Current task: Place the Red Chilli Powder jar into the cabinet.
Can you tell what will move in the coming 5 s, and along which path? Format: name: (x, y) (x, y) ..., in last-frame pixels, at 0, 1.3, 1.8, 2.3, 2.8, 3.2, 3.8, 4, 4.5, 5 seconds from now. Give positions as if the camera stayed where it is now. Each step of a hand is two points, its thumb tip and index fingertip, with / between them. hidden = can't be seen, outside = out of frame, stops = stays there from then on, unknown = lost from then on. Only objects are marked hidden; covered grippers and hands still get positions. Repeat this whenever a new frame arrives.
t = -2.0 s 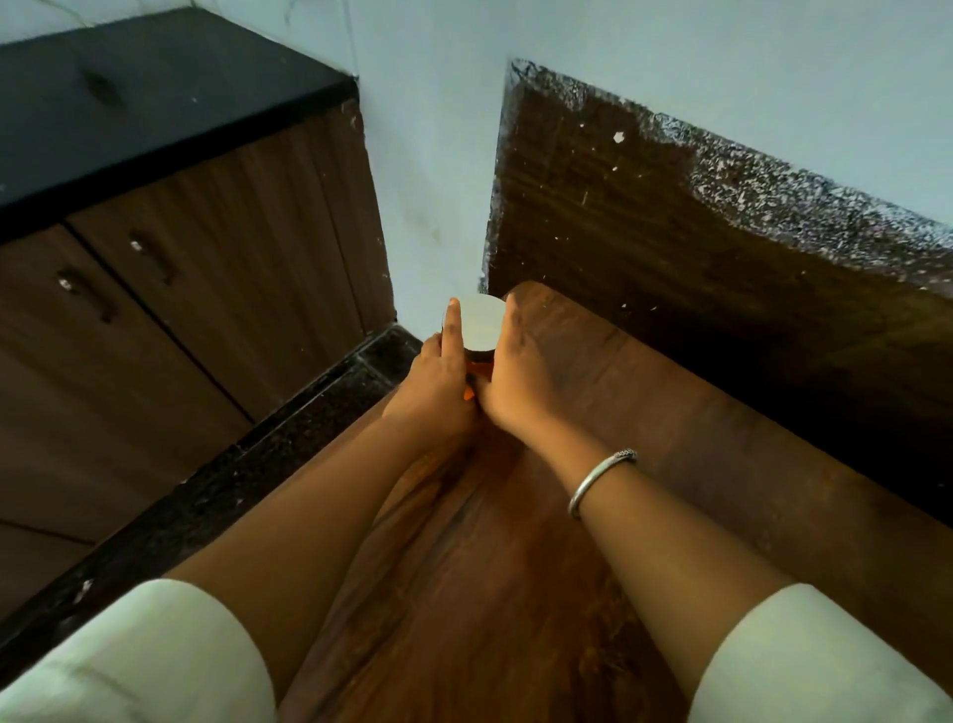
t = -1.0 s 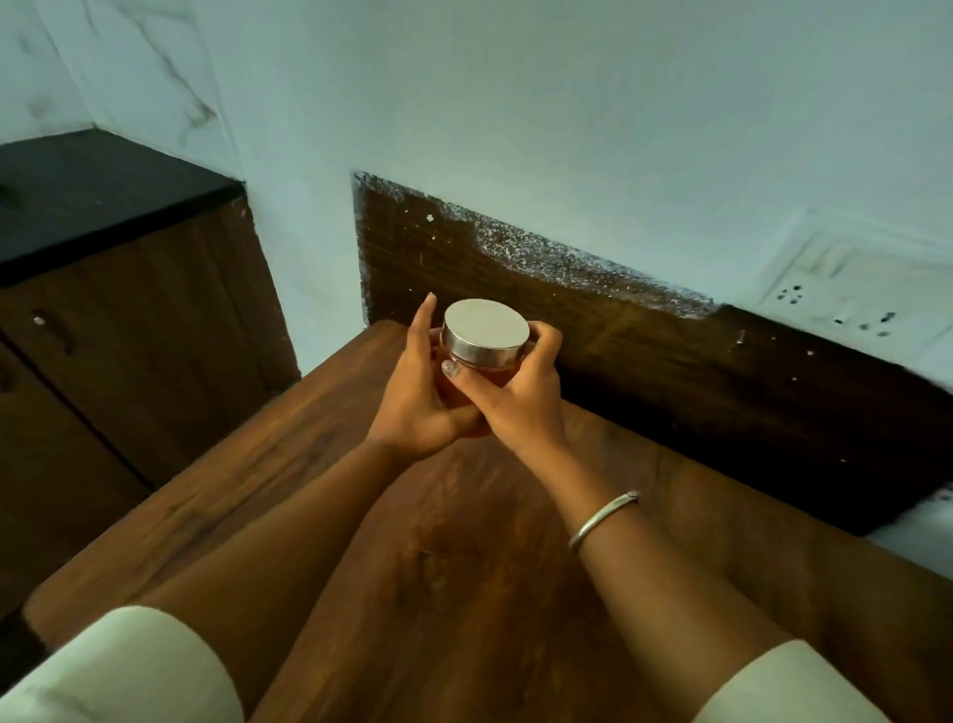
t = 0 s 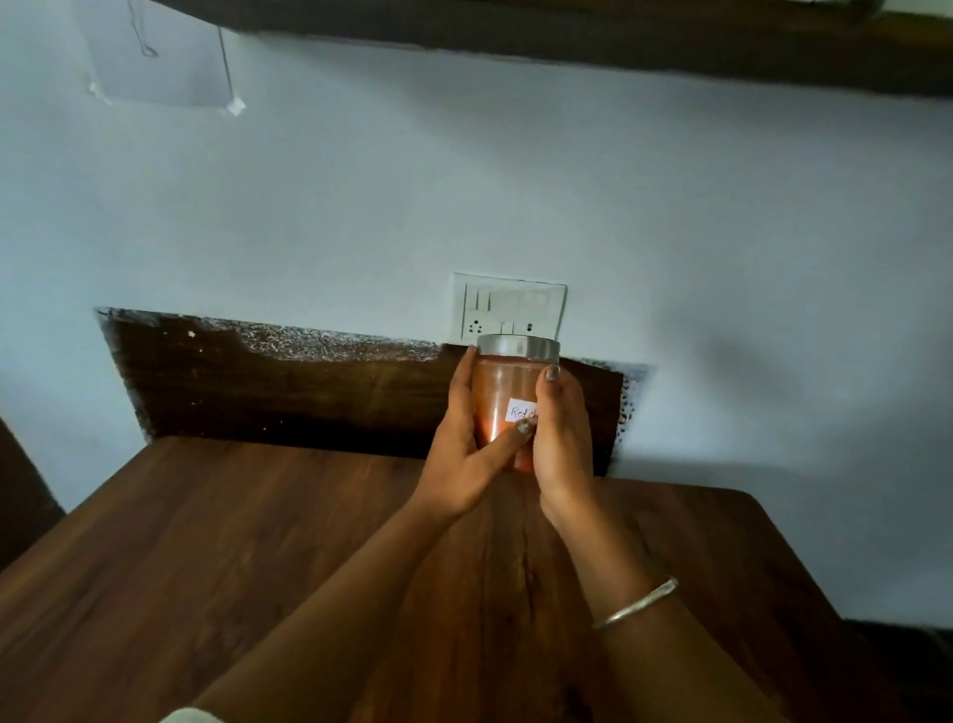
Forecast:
red chilli powder jar: (514, 402) (571, 427) (598, 419) (816, 276) outside outside outside outside outside outside
left hand: (522, 423)/(475, 345) (559, 504)/(510, 347) (579, 489)/(540, 331) (730, 361)/(718, 224) outside outside (946, 51)/outside (922, 75)/outside (927, 89)/outside (841, 173)/(889, 30)
right hand: (548, 367)/(532, 359) (566, 496)/(609, 365) (585, 482)/(634, 361) (751, 359)/(880, 244) outside outside outside outside (865, 92)/outside (792, 161)/(864, 44)

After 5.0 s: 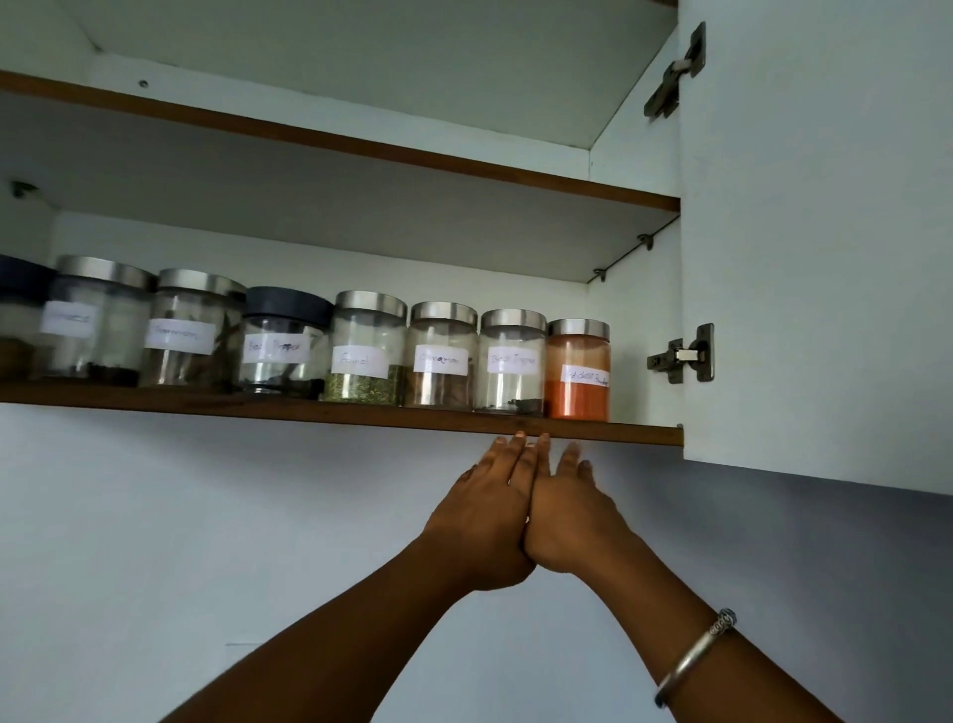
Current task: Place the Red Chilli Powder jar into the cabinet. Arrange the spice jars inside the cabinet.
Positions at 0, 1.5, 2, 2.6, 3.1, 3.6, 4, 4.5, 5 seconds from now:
garam masala jar with dark lid: hidden outside outside outside (18, 344) (26, 349) (10, 314) stops
coriander powder jar with dark lid: (18, 319) (18, 319) outside (40, 346) (72, 350) (69, 352) (42, 345) stops
left hand: (547, 547)/(538, 433) outside outside outside/(16, 297) (6, 308)/(41, 300) (19, 317)/(41, 298) outside/(13, 308) (12, 314)/(50, 236) (82, 308)/(115, 248)
right hand: (509, 531)/(536, 434) outside outside (42, 310)/(28, 311) (66, 327)/(85, 320) (48, 338)/(77, 314) (4, 329)/(31, 298) (7, 260)/(47, 232) (122, 291)/(144, 258)

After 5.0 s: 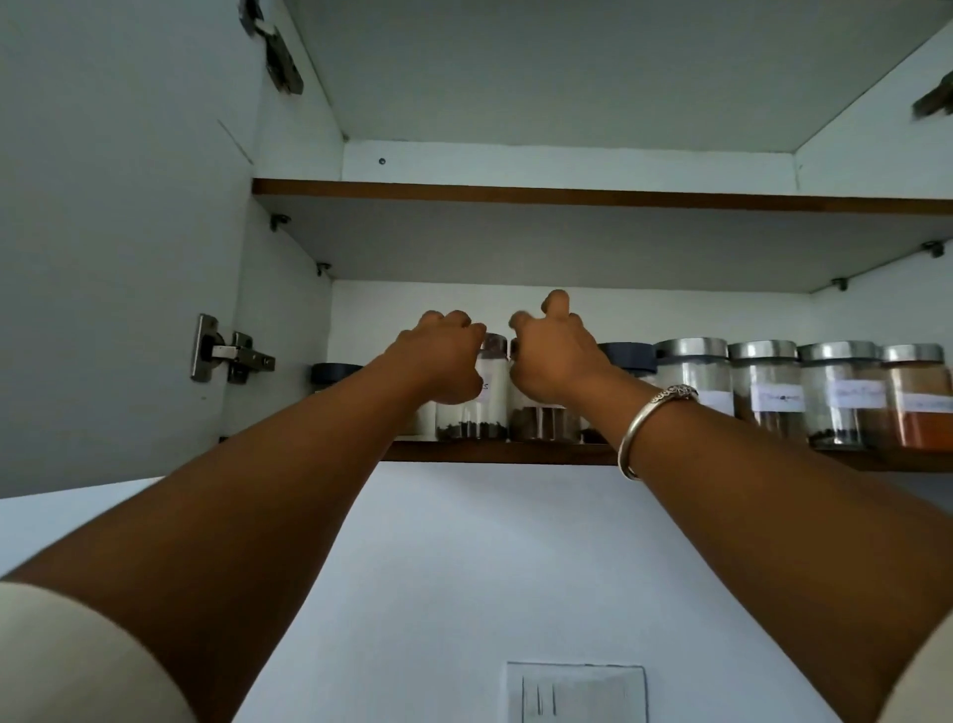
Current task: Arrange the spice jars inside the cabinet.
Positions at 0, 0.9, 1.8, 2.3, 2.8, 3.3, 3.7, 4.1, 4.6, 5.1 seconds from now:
cloves jar with steel lid: (474, 397) (460, 398) (445, 398) (447, 403) (468, 403) stops
cinnamon sticks jar with steel lid: (545, 405) (522, 400) (493, 398) (494, 403) (510, 407) stops
black pepper jar with dark lid: (628, 362) (628, 362) (628, 362) (628, 362) (628, 362) (628, 362) (623, 401) (613, 402) (577, 406) (559, 407)
fennel jar with steel lid: (695, 374) (695, 374) (695, 374) (695, 374) (695, 374) (695, 374) (692, 397) (677, 402) (631, 405) (602, 406)
left hand: (475, 376)/(481, 320) (448, 357)/(472, 338) (442, 381)/(456, 362) (449, 385)/(463, 371) (463, 406)/(482, 379) (586, 401)/(585, 355) (610, 383)/(648, 334) (607, 401)/(639, 347) (566, 393)/(596, 363) (545, 391)/(570, 366)
right hand: (518, 360)/(517, 328) (515, 365)/(516, 361) (476, 387)/(470, 370) (476, 376)/(471, 363) (489, 389)/(483, 378) (588, 367)/(579, 352) (702, 375)/(673, 331) (679, 379)/(653, 340) (637, 388)/(620, 368) (610, 400)/(596, 380)

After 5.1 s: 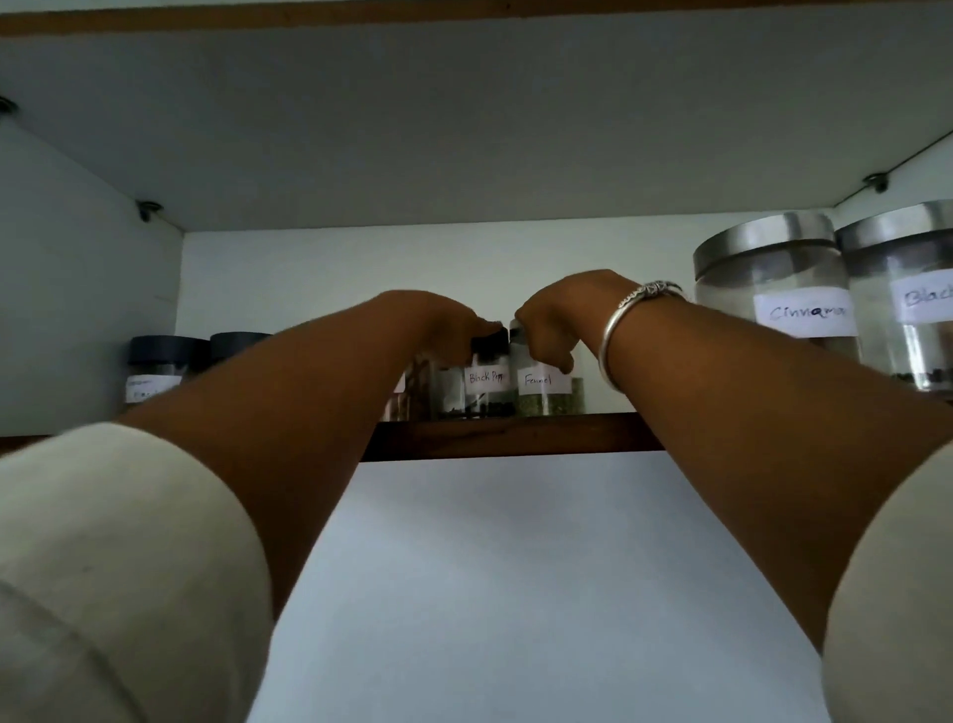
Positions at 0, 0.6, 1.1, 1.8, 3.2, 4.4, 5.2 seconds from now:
cinnamon jar with steel lid: (777, 286) (777, 286) (777, 286) (777, 286) (774, 328) (672, 364) (790, 310)
black pepper jar with steel lid: (908, 298) (908, 298) (908, 298) (908, 298) (895, 324) (759, 362) (903, 334)
left hand: (454, 356)/(496, 321) (457, 354)/(494, 333) (437, 332)/(474, 288) (628, 375)/(605, 282) (729, 266)/(716, 236) (622, 329)/(613, 324) (724, 349)/(711, 349)
right hand: (548, 363)/(535, 339) (551, 370)/(511, 310) (557, 384)/(512, 330) (722, 321)/(624, 276) (841, 273)/(804, 252) (738, 342)/(700, 331) (740, 329)/(725, 321)

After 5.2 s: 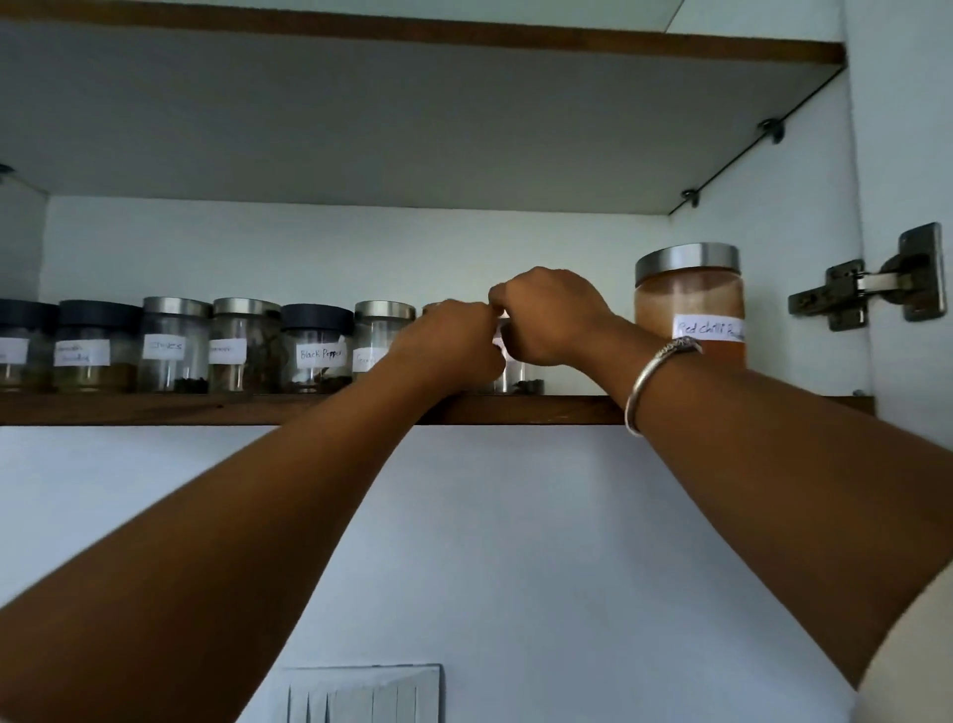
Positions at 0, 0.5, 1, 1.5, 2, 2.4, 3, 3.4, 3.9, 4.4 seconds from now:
red chilli powder jar: (691, 310) (679, 333) (607, 344) (576, 350) (574, 352) (572, 352) (568, 352) (569, 351) (569, 338) (569, 338)
cinnamon jar with steel lid: (438, 309) (438, 309) (438, 309) (438, 309) (438, 309) (438, 309) (438, 309) (438, 309) (438, 309) (401, 334)
left hand: (487, 342)/(485, 340) (494, 350)/(480, 381) (504, 339)/(478, 382) (505, 338)/(470, 383) (504, 338)/(472, 386) (502, 339)/(470, 384) (499, 338)/(470, 383) (498, 339)/(469, 384) (426, 345)/(396, 395) (418, 358)/(392, 401)
right hand: (506, 325)/(503, 316) (620, 326)/(624, 280) (583, 331)/(582, 294) (572, 314)/(567, 303) (585, 327)/(580, 318) (584, 327)/(577, 318) (580, 331)/(569, 318) (580, 334)/(568, 319) (563, 344)/(525, 302) (461, 352)/(434, 310)

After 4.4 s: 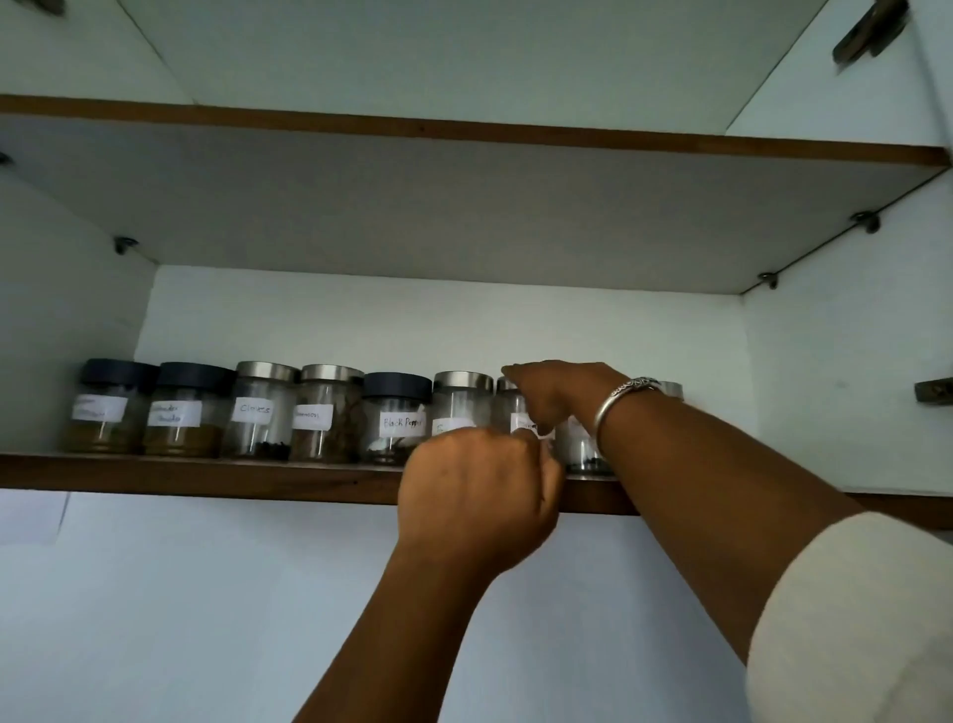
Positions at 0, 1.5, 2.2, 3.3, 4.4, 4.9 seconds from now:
cinnamon sticks jar with steel lid: (326, 414) (326, 414) (326, 414) (286, 423) (272, 412) (244, 420)
black pepper jar with dark lid: (395, 419) (395, 419) (384, 415) (332, 440) stops
cinnamon jar with steel lid: (523, 410) (495, 405) stops
left hand: (548, 437)/(511, 480) (337, 426)/(310, 483) (191, 420)/(179, 474) (103, 407)/(98, 460) outside outside
right hand: (541, 424)/(510, 380) (439, 397)/(421, 349) (370, 395)/(381, 371) (247, 417)/(261, 364) (302, 383)/(320, 370) (272, 387)/(260, 341)

